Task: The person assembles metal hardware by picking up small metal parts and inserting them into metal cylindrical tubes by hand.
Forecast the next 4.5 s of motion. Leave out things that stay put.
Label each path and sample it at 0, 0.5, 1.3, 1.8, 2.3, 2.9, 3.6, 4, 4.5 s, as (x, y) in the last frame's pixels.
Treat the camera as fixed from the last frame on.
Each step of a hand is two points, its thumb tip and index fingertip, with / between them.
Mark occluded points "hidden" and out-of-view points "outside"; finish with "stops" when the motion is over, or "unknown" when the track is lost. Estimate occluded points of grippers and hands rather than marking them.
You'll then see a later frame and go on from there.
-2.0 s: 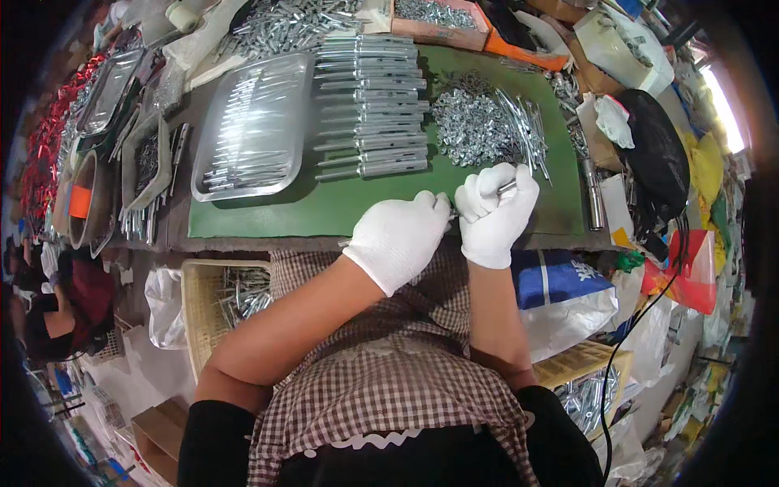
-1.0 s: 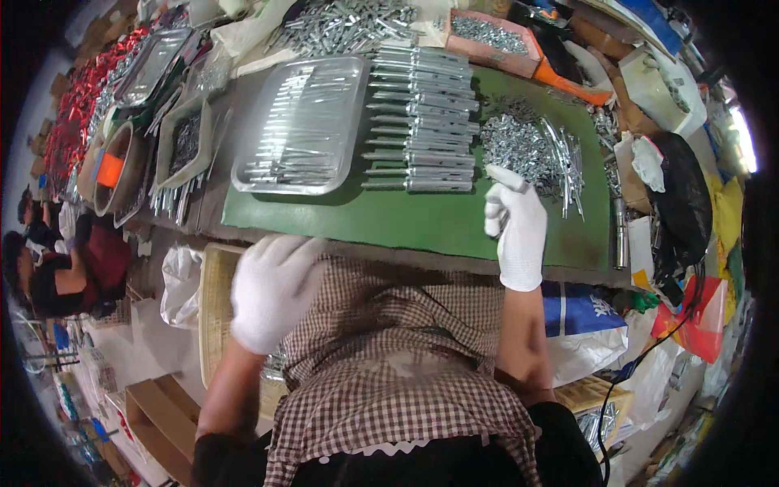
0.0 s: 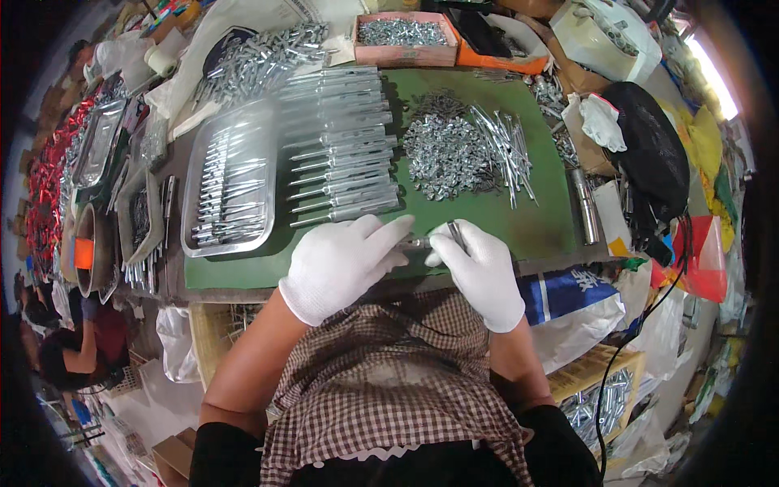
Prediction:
short metal punch tool: (456, 234) (460, 234) (461, 253) (484, 184) (474, 197) (457, 252) (494, 206) (468, 245) (482, 219)
metal tube with rod: (408, 245) (419, 250) (433, 247) (438, 248) (440, 247) (434, 253) (440, 247) (426, 255) (274, 341)
left hand: (396, 259)/(404, 228) (399, 261)/(418, 241) (412, 264)/(424, 249) (412, 262)/(422, 249) (414, 264)/(422, 248) (413, 264)/(425, 247) (404, 268)/(426, 242) (406, 270)/(415, 247) (284, 338)/(279, 313)
right hand: (439, 237)/(429, 236) (444, 237)/(443, 250) (445, 256)/(451, 247) (470, 186)/(474, 175) (466, 199)/(469, 191) (447, 257)/(450, 246) (507, 188)/(481, 216) (477, 212)/(453, 255) (498, 200)/(471, 212)

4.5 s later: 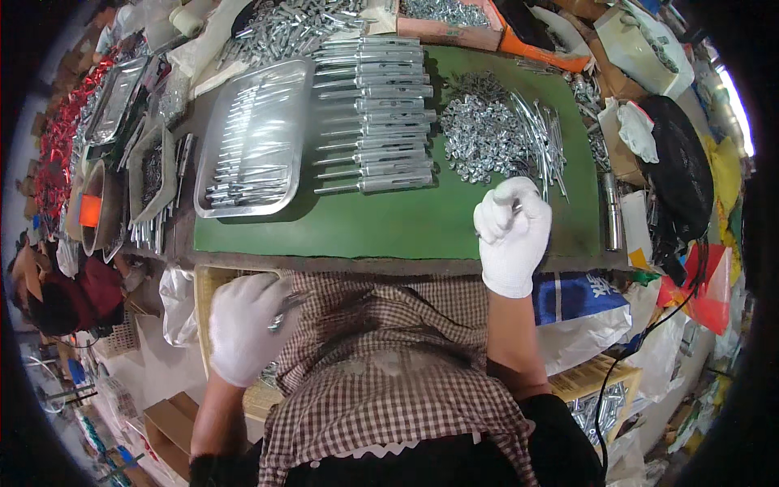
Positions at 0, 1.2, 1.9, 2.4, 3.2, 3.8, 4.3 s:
short metal punch tool: (515, 208) (477, 220) (489, 216) (494, 133) (499, 233) (494, 182) (476, 235)
metal tube with rod: hidden (435, 232) (445, 230) (461, 228) (458, 230) stops
left hand: (293, 311)/(291, 284) (414, 241)/(433, 212) (419, 238)/(436, 219) (432, 241)/(443, 228) stops
right hand: (533, 191)/(505, 199) (460, 219)/(454, 228) (467, 226)/(461, 224) (494, 138)/(496, 132) (476, 223)/(476, 210) (484, 186)/(491, 175) (470, 236)/(471, 225)

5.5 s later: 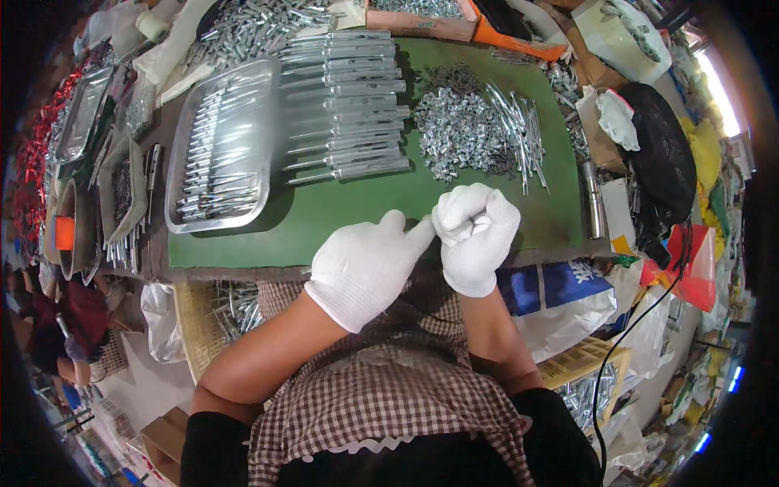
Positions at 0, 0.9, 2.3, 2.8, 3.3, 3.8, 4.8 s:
short metal punch tool: (477, 219) hidden (465, 231) (470, 189) (458, 230) (474, 209) (452, 237)
left hand: (403, 251)/(418, 227) (300, 269)/(300, 237) (399, 244)/(420, 222) (400, 243)/(415, 228) (402, 241)/(415, 224) (403, 241)/(414, 224) (412, 254)/(417, 239)
right hand: (473, 198)/(456, 227) (449, 203)/(441, 190) (443, 233)/(436, 229) (459, 190)/(463, 180) (437, 236)/(444, 223) (461, 208)/(461, 195) (447, 243)/(443, 223)

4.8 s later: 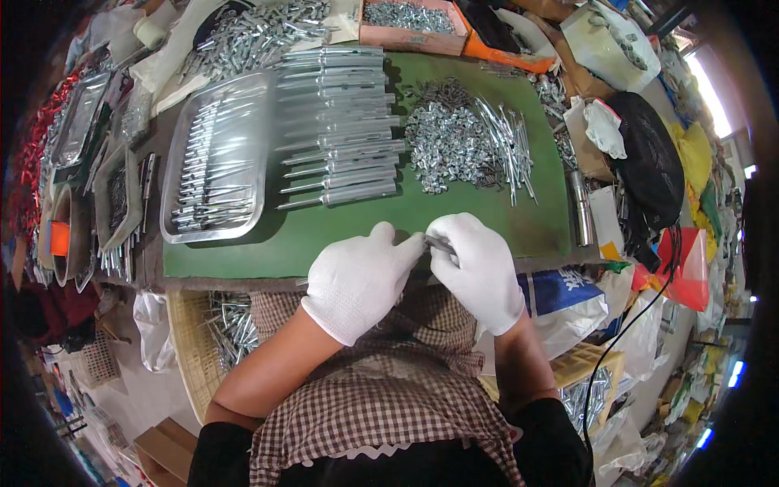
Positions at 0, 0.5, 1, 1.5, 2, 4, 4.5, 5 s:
short metal punch tool: (443, 247) (455, 248) (473, 230) (492, 212) (466, 216) (480, 131) (442, 245) (467, 195)
metal tube with rod: (424, 242) (428, 246) (427, 246) (363, 269) hidden hidden hidden hidden
metal tube with rod: (346, 195) (346, 195) (346, 195) (346, 195) (372, 193) (429, 242) (418, 245) (427, 242)
left hand: (404, 264)/(408, 249) (394, 265)/(416, 244) (393, 265)/(411, 241) (353, 284)/(349, 259) (362, 212)/(359, 194) (396, 255)/(409, 237) stops
right hand: (438, 253)/(434, 233) (438, 250)/(439, 228) (493, 198)/(464, 229) (504, 191)/(479, 217) (469, 189)/(441, 169) (475, 136)/(477, 129) (428, 248)/(432, 234) (454, 197)/(461, 190)

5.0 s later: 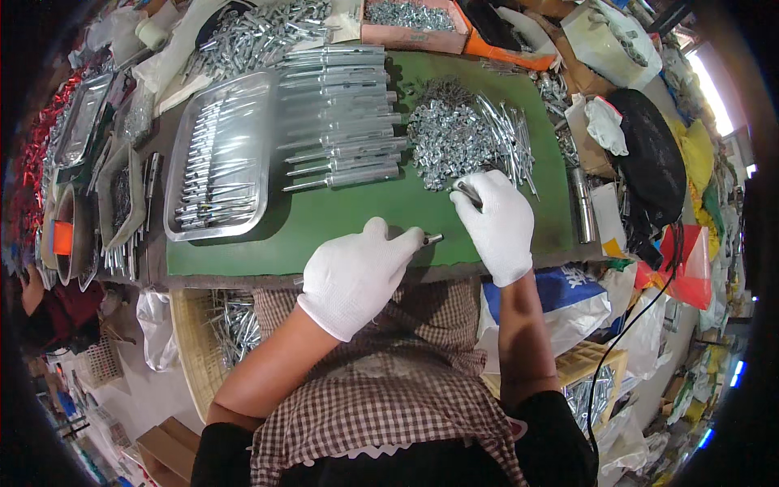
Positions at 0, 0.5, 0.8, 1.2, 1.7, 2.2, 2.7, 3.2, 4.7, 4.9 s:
short metal punch tool: (469, 194) (448, 240) (442, 243) (446, 240) (478, 215) (480, 213) (456, 242) (442, 247) (445, 251) (448, 254)
left hand: (404, 254)/(414, 237) (404, 255)/(413, 238) (404, 257)/(414, 240) (392, 261)/(414, 238) (393, 262)/(412, 235) (409, 257)/(415, 231) (408, 255)/(413, 227) (398, 259)/(412, 237) (412, 256)/(411, 222) (407, 257)/(409, 222)
right hand: (456, 195)/(463, 188) (437, 244)/(438, 234) (438, 244)/(439, 237) (435, 246)/(441, 232) (490, 187)/(469, 228) (499, 188)/(465, 224) (436, 243)/(438, 232) (433, 248)/(437, 240) (437, 246)/(429, 229) (433, 252)/(428, 236)

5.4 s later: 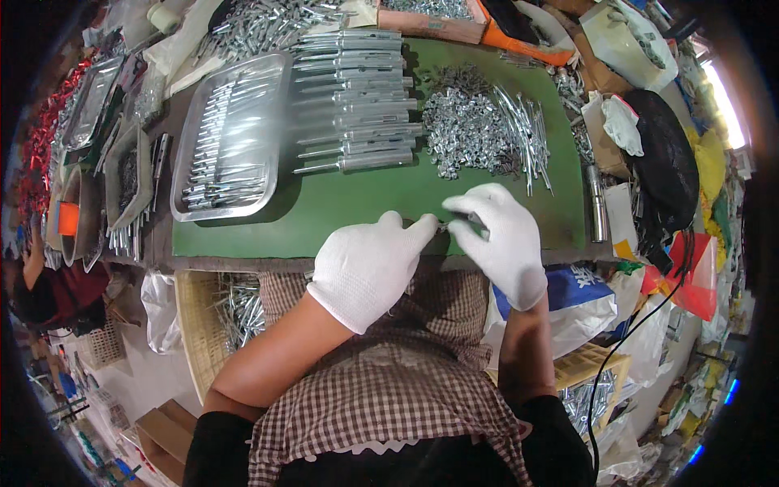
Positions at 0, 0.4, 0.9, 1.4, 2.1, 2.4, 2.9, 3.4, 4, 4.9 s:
short metal punch tool: (476, 224) (501, 235) (476, 230) (480, 231) (478, 226) (462, 228) (481, 245) (471, 240) (475, 236) (486, 216)
right hand: (456, 223)/(455, 207) (468, 233)/(468, 225) (447, 234)/(449, 219) (463, 236)/(459, 221) (465, 223)/(456, 207) (455, 229)/(444, 220) (458, 242)/(453, 232) (452, 245)/(460, 234) (453, 243)/(454, 232) (463, 216)/(471, 200)

